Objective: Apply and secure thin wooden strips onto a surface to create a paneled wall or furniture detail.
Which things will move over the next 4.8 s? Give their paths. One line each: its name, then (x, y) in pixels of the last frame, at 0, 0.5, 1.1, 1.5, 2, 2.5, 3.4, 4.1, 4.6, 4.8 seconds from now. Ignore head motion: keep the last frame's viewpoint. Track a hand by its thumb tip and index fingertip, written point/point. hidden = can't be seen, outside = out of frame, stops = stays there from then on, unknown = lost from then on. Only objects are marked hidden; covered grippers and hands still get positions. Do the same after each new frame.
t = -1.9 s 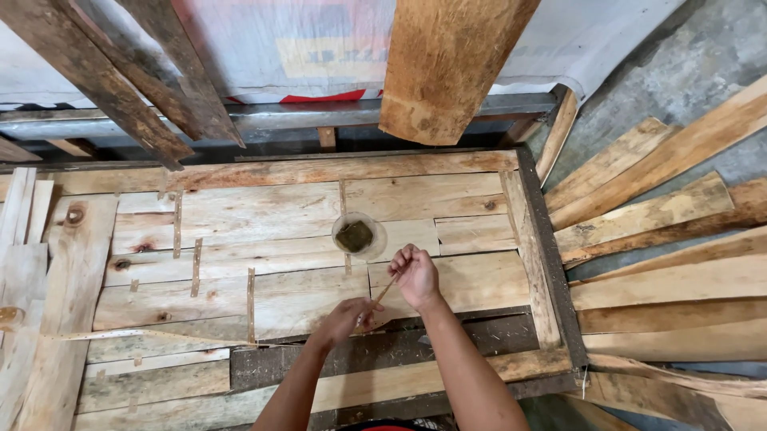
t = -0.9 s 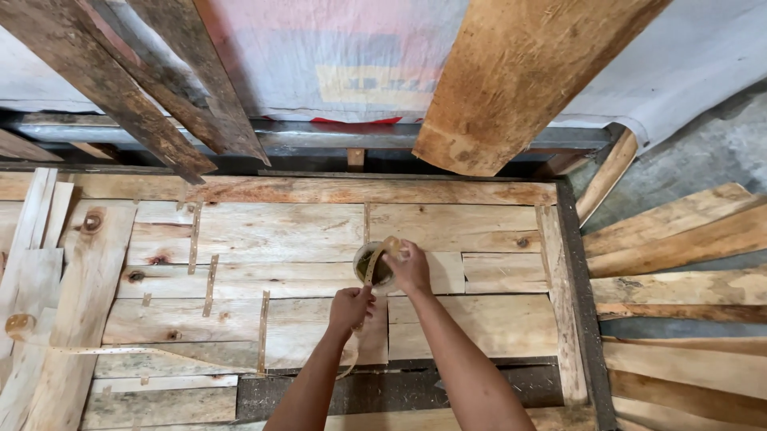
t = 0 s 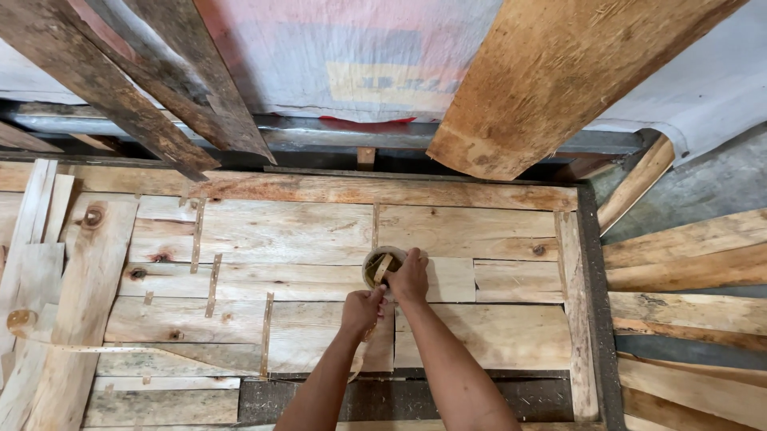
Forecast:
thin brown paper tape strip: (375, 293) (379, 301) (380, 328) (375, 336) (374, 339) (373, 341) (379, 346) (410, 359) (479, 397) (514, 414)
left hand: (384, 286)/(384, 307) (386, 303)/(389, 325) (379, 344)/(385, 365) (374, 352)/(377, 374) (369, 361)/(371, 383) (369, 361)/(370, 381) (378, 367)/(377, 388) (406, 390)/(401, 396) (468, 421)/outside outside
right hand: (383, 272)/(408, 253) (380, 269)/(409, 254) (377, 268)/(404, 258) (379, 268)/(402, 260) (382, 266)/(397, 258) (385, 265)/(399, 258) (400, 266)/(411, 265) (438, 276)/(442, 276) (514, 315)/(515, 315) (539, 330)/(542, 332)

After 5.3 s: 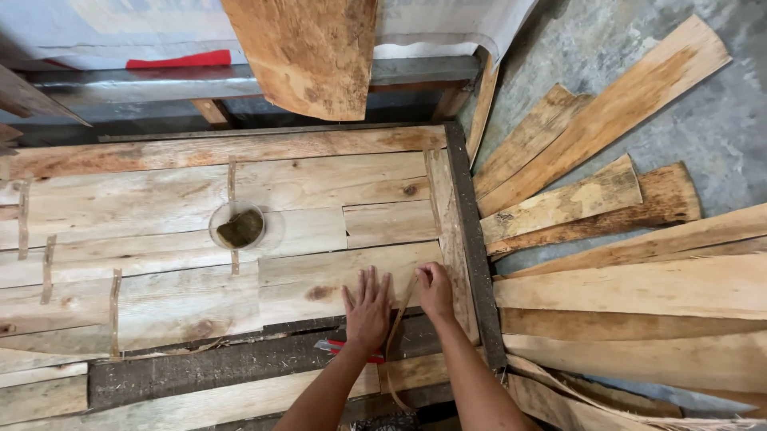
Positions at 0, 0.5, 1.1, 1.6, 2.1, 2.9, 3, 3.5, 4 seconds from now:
thin brown paper tape strip: (391, 336) (390, 335) (401, 332) (405, 337) (402, 337) (404, 338) (407, 338) (405, 325) (412, 315)
left hand: (390, 300)/(386, 273) (390, 299)/(387, 272) (403, 308)/(389, 272) (402, 309)/(391, 273) (385, 311)/(378, 278) (385, 306)/(376, 278) (384, 302)/(376, 276) (405, 284)/(413, 263) (422, 273)/(417, 252)
right hand: (417, 269)/(420, 270) (421, 270)/(423, 269) (443, 273)/(444, 274) (468, 281)/(463, 281) (454, 279)/(454, 279) (471, 282)/(466, 282) (475, 284)/(471, 284) (463, 271)/(462, 270) (450, 248)/(450, 249)

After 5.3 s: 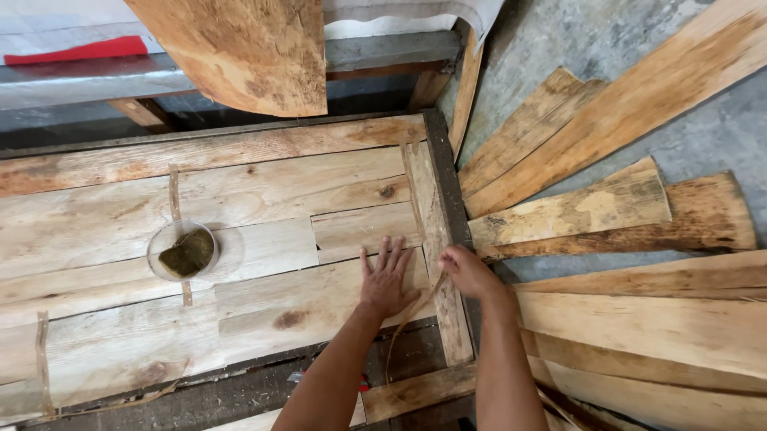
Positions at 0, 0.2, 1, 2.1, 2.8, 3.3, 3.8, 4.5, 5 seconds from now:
thin brown paper tape strip: (397, 332) (418, 325) (422, 318) stops
right hand: (437, 264)/(439, 265) (429, 247)/(430, 245) (419, 238)/(424, 236) (419, 239)/(423, 237) (418, 240)/(423, 235) (423, 234)/(431, 231) (418, 236)/(426, 235) (419, 236)/(427, 236) (428, 237)/(435, 235)

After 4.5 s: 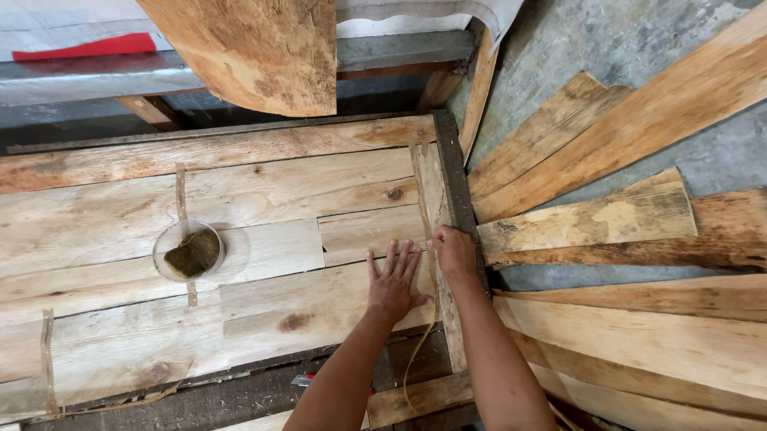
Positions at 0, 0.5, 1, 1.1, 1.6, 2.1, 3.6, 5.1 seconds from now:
left hand: (434, 303)/(417, 247) (431, 298)/(417, 250) (427, 289)/(418, 248) (427, 289)/(421, 249) (427, 290)/(429, 252) (428, 290)/(432, 254) (428, 290)/(423, 249) (426, 288)/(424, 249)
right hand: (428, 241)/(437, 241) (437, 242)/(444, 240) (423, 325)/(440, 321) (419, 333)/(438, 327) (435, 347)/(443, 337) (443, 351)/(445, 329) (429, 248)/(442, 253) (442, 266)/(445, 271)

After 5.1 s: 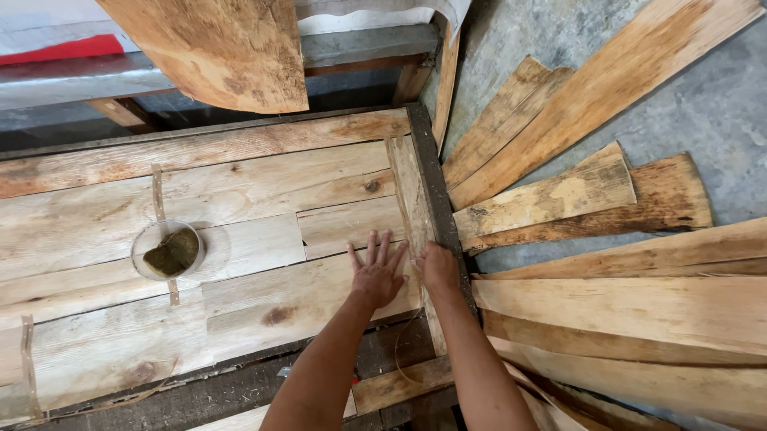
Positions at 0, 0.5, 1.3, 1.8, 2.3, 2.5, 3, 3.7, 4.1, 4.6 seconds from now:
thin brown paper tape strip: (421, 308) (417, 308) (424, 314) (425, 316) (429, 321) (429, 320) (428, 319) (430, 320) (432, 316) (426, 305)
left hand: (405, 278)/(402, 240) (406, 278)/(413, 247) (402, 280)/(414, 255) (400, 281)/(413, 255) (402, 282)/(413, 255) (403, 281)/(414, 255) (417, 266)/(414, 254) (431, 302)/(413, 250) (427, 283)/(405, 240) (414, 282)/(402, 247)
right hand: (421, 255)/(424, 261) (410, 304)/(429, 300) (418, 319)/(431, 310) (418, 320)/(428, 316) (428, 322)/(433, 320) (431, 321)/(439, 321) (431, 322)/(441, 321) (432, 320)/(442, 321) (439, 291)/(445, 285) (408, 240)/(422, 247)

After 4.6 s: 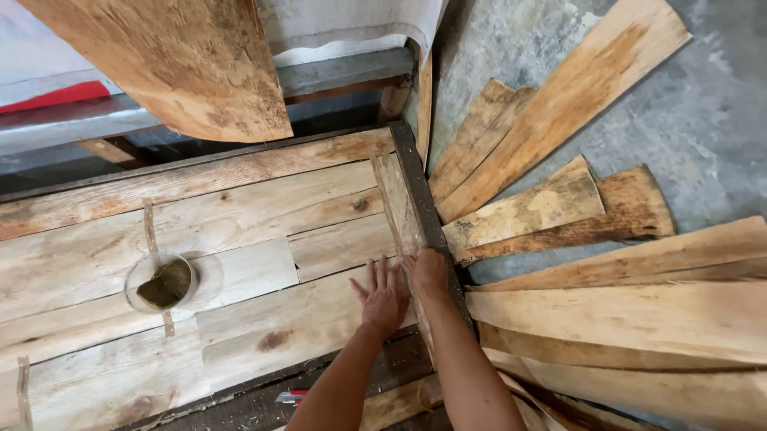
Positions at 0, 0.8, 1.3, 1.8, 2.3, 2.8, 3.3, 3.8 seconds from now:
thin brown paper tape strip: (422, 322) (419, 321) (430, 339) (427, 343) (431, 357) (427, 345) (432, 364) (339, 373)
left hand: (409, 299)/(394, 265) (409, 301)/(394, 268) (405, 298)/(397, 266) (426, 345)/(413, 349) (435, 366)/(428, 367) (442, 360)/(437, 362) (445, 379)/(439, 375) (338, 372)/(337, 379)
right hand: (401, 257)/(416, 264) (394, 253)/(418, 261) (427, 306)/(437, 314) (422, 318)/(433, 317) (417, 322)/(435, 320) (415, 325)/(436, 314) (415, 324)/(430, 317) (408, 320)/(423, 308)

